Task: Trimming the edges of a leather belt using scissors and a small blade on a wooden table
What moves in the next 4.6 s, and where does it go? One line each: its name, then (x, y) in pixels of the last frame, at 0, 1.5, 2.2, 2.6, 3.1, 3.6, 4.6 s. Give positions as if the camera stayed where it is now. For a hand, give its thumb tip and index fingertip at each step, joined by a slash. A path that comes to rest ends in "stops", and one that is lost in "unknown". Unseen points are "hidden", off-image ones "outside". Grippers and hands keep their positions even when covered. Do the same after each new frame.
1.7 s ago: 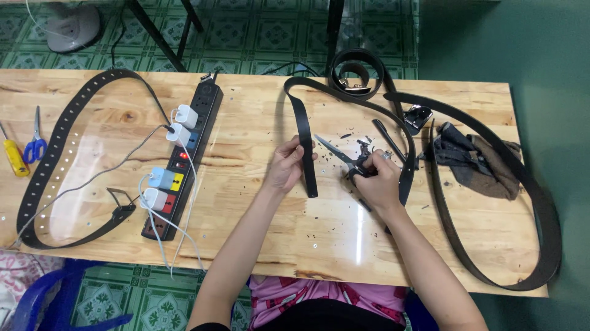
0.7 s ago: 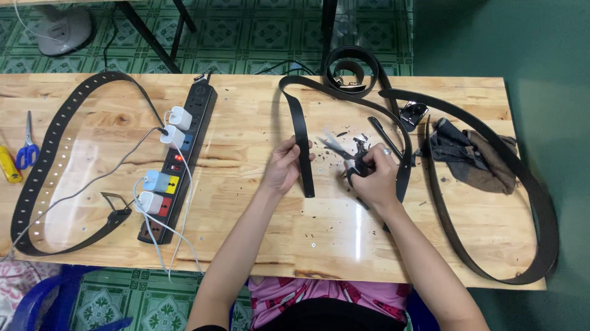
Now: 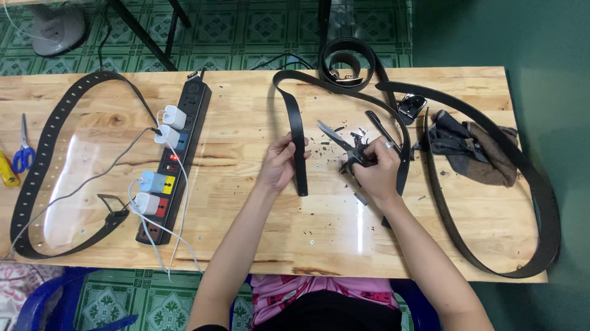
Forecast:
plain black leather belt strap: (315, 82) (318, 92) (316, 90) (312, 88) (303, 95) (298, 99) (299, 99)
black-handled scissors: (352, 152) (370, 150) (358, 151) (340, 153) (337, 158) stops
left hand: (296, 146)/(294, 134) (339, 176)/(340, 170) (321, 152)/(315, 130) (304, 143)/(303, 131) (306, 147)/(304, 141) (310, 150)/(308, 147) (317, 150)/(302, 133)
right hand: (361, 160)/(368, 158) (342, 155)/(349, 159) (346, 151)/(359, 155) (339, 164)/(359, 154) (328, 172)/(350, 158) (323, 177)/(344, 158) (328, 171)/(350, 160)

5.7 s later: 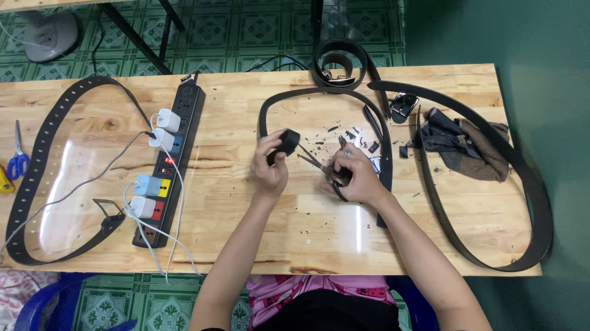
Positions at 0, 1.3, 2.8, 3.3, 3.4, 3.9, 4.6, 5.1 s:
plain black leather belt strap: (297, 92) (301, 95) (322, 115) (321, 114) (324, 113) (321, 120) (299, 111) (289, 77)
black-handled scissors: (326, 170) (331, 173) (338, 148) stops
left hand: (285, 153)/(282, 142) (308, 170)/(305, 158) (312, 164)/(313, 134) (348, 187)/(350, 178) (349, 190)/(353, 184) (335, 182)/(337, 185) (261, 212)/(270, 208) (273, 168)/(273, 165)
right hand: (321, 186)/(340, 177) (333, 200)/(325, 198) (343, 164)/(354, 152) (331, 173)/(359, 138) (336, 175)/(357, 143) (346, 170)/(354, 153) (341, 162)/(338, 156) (345, 156)/(344, 154)

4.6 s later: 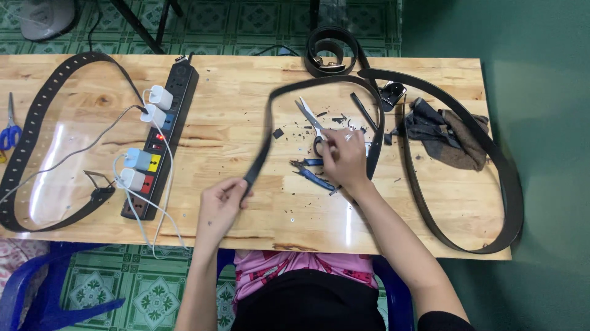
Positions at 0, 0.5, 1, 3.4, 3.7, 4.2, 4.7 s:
plain black leather belt strap: (284, 89) (278, 57) (281, 36) hidden (226, 168) (224, 176) (262, 208)
black-handled scissors: (319, 129) (319, 127) (316, 123) (329, 117) (325, 122) (341, 114) (317, 140)
left hand: (245, 184)/(253, 182) (259, 145)/(260, 143) (260, 119)/(254, 106) unknown
right hand: (323, 140)/(320, 134) (328, 136)/(326, 133) (326, 134)/(329, 130) (350, 142)/(331, 119) (343, 143)/(325, 124) (353, 134)/(338, 109) (338, 143)/(318, 132)

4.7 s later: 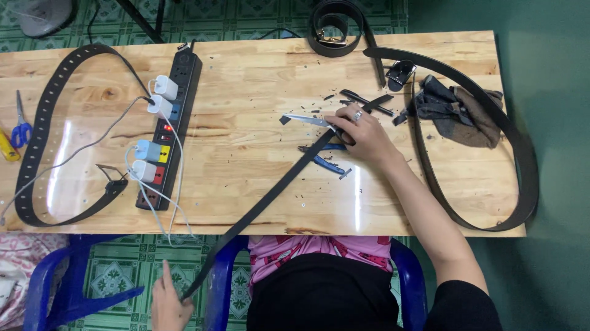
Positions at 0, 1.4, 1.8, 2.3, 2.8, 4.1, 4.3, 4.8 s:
plain black leather belt strap: (272, 195) (318, 121) (322, 113) (315, 102) (305, 98) (302, 101) (300, 101) (308, 117)
black-handled scissors: (327, 124) (372, 92) (370, 83) (395, 61) (387, 107) (372, 108) stops
metal belt buckle: (400, 73) (400, 73) (400, 73) (400, 73) (400, 73) (417, 74) (411, 73) (398, 98)
left hand: (187, 299)/(163, 260) (329, 129)/(327, 112) (335, 129)/(329, 105) (324, 128)/(321, 90) (303, 108)/(304, 91) (300, 109)/(302, 95) (300, 108)/(302, 95) (311, 122)/(311, 109)
right hand: (348, 127)/(328, 116) (354, 113)/(361, 96) (361, 111)/(368, 90) (391, 103)/(407, 83) (385, 138)/(399, 128) (421, 81)/(421, 77) (423, 79)/(420, 78) (391, 90)/(398, 107)

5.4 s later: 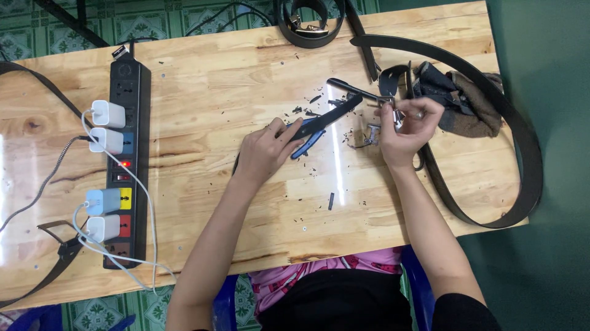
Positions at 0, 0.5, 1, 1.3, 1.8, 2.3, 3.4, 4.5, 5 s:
plain black leather belt strap: (300, 133) (293, 135) (307, 142) (315, 139) (323, 125) (329, 122) (334, 132) (321, 140) (312, 144)
metal belt buckle: (394, 114) (403, 87) (392, 77) (393, 82) (404, 74) (359, 131) (393, 123) (349, 103) (339, 110)
left hand: (302, 141)/(302, 120) (297, 140)/(305, 121) (300, 141)/(324, 127) (305, 138)/(330, 126) (313, 118)/(335, 112) (317, 123)/(332, 121) (328, 138)/(335, 123) (314, 146)/(316, 135) (317, 151)/(314, 140)
right hand: (387, 104)/(412, 106) (393, 81)/(394, 66) (390, 89)/(373, 85) (397, 88)/(386, 76) (395, 86)/(406, 73) (376, 111)/(363, 102) (394, 97)/(394, 99) (350, 112)/(341, 115) (330, 131)/(329, 135)

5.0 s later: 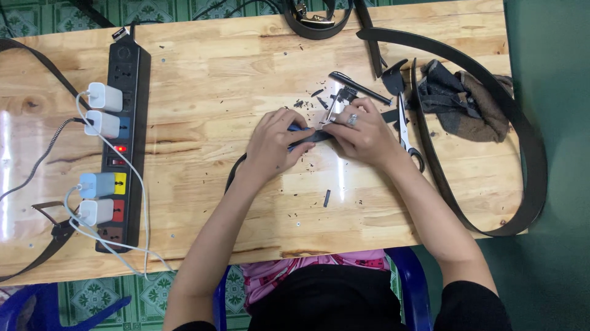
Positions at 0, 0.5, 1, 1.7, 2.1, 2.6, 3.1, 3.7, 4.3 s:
plain black leather belt strap: (309, 138) (302, 140) (301, 140) (300, 140) (297, 142) (293, 142) (292, 142) (295, 143) (290, 142)
left hand: (315, 145)/(312, 133) (311, 145)/(312, 134) (311, 145)/(311, 134) (312, 145)/(311, 134) (311, 147)/(309, 137) (302, 148)/(301, 138) (301, 145)/(300, 137) (302, 149)/(300, 138) (299, 152)/(300, 138)
right hand: (328, 126)/(327, 130) (322, 131)/(320, 135) (324, 136)/(325, 140) (325, 145)/(329, 143) (325, 141)/(323, 142) (325, 139)/(323, 143) (316, 139)/(315, 138) stops

